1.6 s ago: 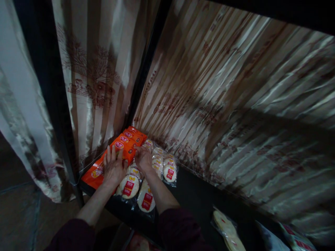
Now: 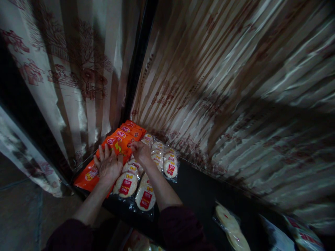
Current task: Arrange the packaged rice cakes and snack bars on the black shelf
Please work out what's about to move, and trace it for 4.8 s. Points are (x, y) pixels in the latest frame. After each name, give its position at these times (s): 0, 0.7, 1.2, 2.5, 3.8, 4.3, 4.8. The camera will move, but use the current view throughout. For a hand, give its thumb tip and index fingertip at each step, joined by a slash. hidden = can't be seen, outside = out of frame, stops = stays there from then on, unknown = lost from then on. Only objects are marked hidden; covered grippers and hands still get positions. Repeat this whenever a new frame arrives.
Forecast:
left hand: (118, 154)/(115, 149) (121, 154)/(115, 147) (126, 156)/(117, 145) (123, 152)/(120, 145) (128, 152)/(122, 144) (128, 151)/(121, 142) (127, 149)/(123, 142)
right hand: (133, 147)/(129, 147) (130, 144)/(129, 142) (130, 137)/(126, 142) (136, 147)/(134, 146) (133, 139)/(131, 141) (135, 138)/(131, 135) (138, 153)/(133, 148)

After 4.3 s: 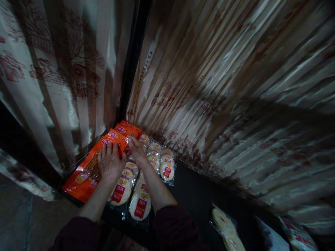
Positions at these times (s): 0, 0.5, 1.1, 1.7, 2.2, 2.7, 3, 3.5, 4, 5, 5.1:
right hand: (130, 139)/(126, 136) (132, 156)/(127, 150) (125, 156)/(122, 149) (135, 147)/(131, 145) (134, 144)/(132, 140) (130, 144)/(130, 140) (131, 141)/(128, 139) (127, 142)/(125, 141) (127, 139)/(123, 140) (129, 139)/(127, 139) (130, 140)/(127, 138)

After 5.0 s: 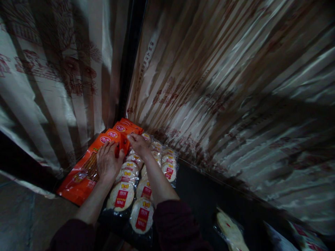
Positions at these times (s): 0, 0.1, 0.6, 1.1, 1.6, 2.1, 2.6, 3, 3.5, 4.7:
right hand: (128, 138)/(126, 138) (129, 139)/(126, 136) (128, 139)/(127, 139) (127, 140)/(129, 138) (125, 139)/(124, 141) (135, 136)/(131, 135) (131, 133)/(132, 132) (132, 138)/(132, 133) (132, 133)/(135, 131) (134, 133)/(137, 130)

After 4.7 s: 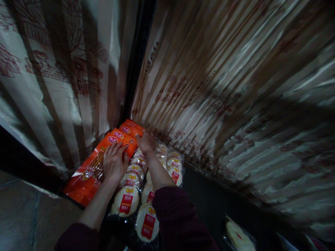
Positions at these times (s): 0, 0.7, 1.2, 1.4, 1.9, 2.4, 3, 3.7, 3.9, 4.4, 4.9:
left hand: (125, 153)/(126, 146) (122, 152)/(125, 148) (117, 155)/(115, 146) (117, 155)/(115, 145) (118, 155)/(114, 145) (118, 154)/(113, 145) (120, 156)/(114, 146) (118, 157)/(113, 146) (118, 156)/(113, 146) (116, 158)/(119, 150) (121, 174)/(129, 164)
right hand: (139, 135)/(141, 132) (122, 138)/(119, 136) (119, 139)/(119, 135) (118, 141)/(119, 135) (116, 142)/(118, 135) (124, 146)/(125, 138) (126, 156)/(129, 147) (124, 162)/(126, 152) (123, 167)/(125, 157) (121, 195)/(125, 173) (128, 224)/(135, 194)

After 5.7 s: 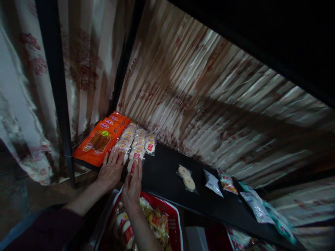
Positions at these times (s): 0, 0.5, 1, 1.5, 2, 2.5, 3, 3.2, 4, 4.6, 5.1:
left hand: (120, 165)/(124, 153) (127, 162)/(129, 151) (124, 160)/(128, 150) (125, 158)/(128, 148) (126, 157)/(127, 147) (131, 161)/(133, 150) (134, 167)/(136, 156) (135, 167)/(137, 155) (135, 166)/(136, 153) (130, 161)/(131, 148) (128, 158)/(128, 145)
right hand: (131, 174)/(136, 161) (139, 161)/(143, 152) (136, 159)/(140, 151) (134, 155)/(139, 149) (132, 156)/(136, 149) (141, 157)/(144, 152) (142, 152)/(143, 148) (143, 151)/(144, 148) (143, 147)/(144, 144) (148, 157)/(148, 153) (138, 157)/(142, 151)

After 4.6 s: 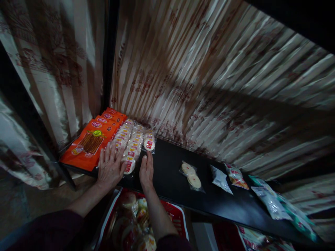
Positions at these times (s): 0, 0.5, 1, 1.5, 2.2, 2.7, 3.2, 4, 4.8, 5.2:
round rice cake packet with red label: hidden hidden hidden hidden hidden hidden hidden (151, 214) (158, 217) (161, 207)
left hand: (125, 162)/(125, 148) (123, 159)/(122, 145) (123, 158)/(121, 144) (124, 159)/(122, 145) (139, 184)/(146, 173) outside/(150, 234) (132, 227)/(137, 207) (150, 220)/(152, 221) (160, 206)/(156, 201) (165, 199)/(160, 189)
right hand: (145, 157)/(146, 151) (134, 157)/(139, 150) (130, 157)/(137, 149) (132, 156)/(139, 149) (144, 181)/(146, 169) (156, 242)/(155, 224) outside/(146, 241) (153, 222)/(152, 208) (166, 217)/(164, 213) (169, 218)/(169, 210)

